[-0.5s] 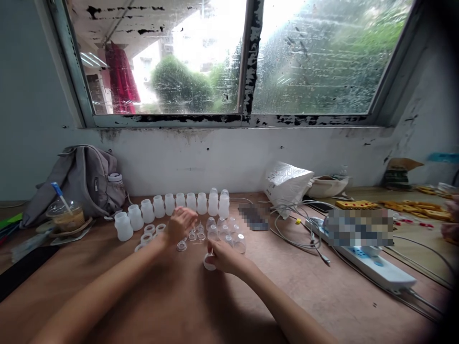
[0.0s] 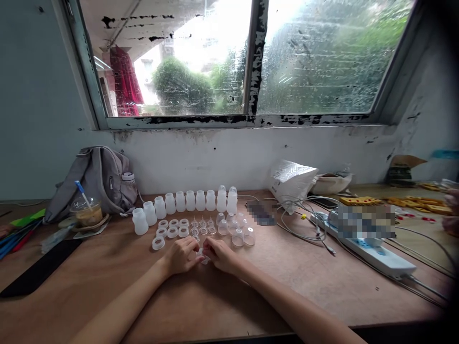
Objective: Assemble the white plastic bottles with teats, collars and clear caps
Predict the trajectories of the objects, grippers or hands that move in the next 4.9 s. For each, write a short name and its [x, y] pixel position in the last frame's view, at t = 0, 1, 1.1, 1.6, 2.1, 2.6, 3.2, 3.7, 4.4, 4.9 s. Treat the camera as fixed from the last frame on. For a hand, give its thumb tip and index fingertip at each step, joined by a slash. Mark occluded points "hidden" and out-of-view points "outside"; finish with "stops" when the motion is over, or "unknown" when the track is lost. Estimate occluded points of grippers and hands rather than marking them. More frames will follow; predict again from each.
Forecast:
white screw collar: [203, 257] [199, 258] [199, 258] [194, 255] [177, 249] [170, 244] stops
clear silicone teat: [202, 252] [200, 253] [201, 254] [205, 242] [204, 238] [204, 238] [204, 238] [204, 238] [204, 238] hidden
left hand: [202, 257]/[197, 254] [200, 263]/[198, 251] [200, 262]/[199, 251] [197, 261]/[194, 255] [178, 235]/[175, 248] [171, 230]/[171, 242] [170, 229]/[171, 241] [170, 229]/[172, 240] [216, 204]/[217, 193] [227, 196]/[224, 189]
right hand: [205, 251]/[205, 253] [211, 259]/[203, 252] [211, 259]/[203, 253] [214, 243]/[209, 235] [210, 250]/[200, 244] [212, 249]/[202, 240] [212, 248]/[202, 238] [212, 249]/[202, 239] [235, 218]/[228, 213] [243, 215]/[236, 209]

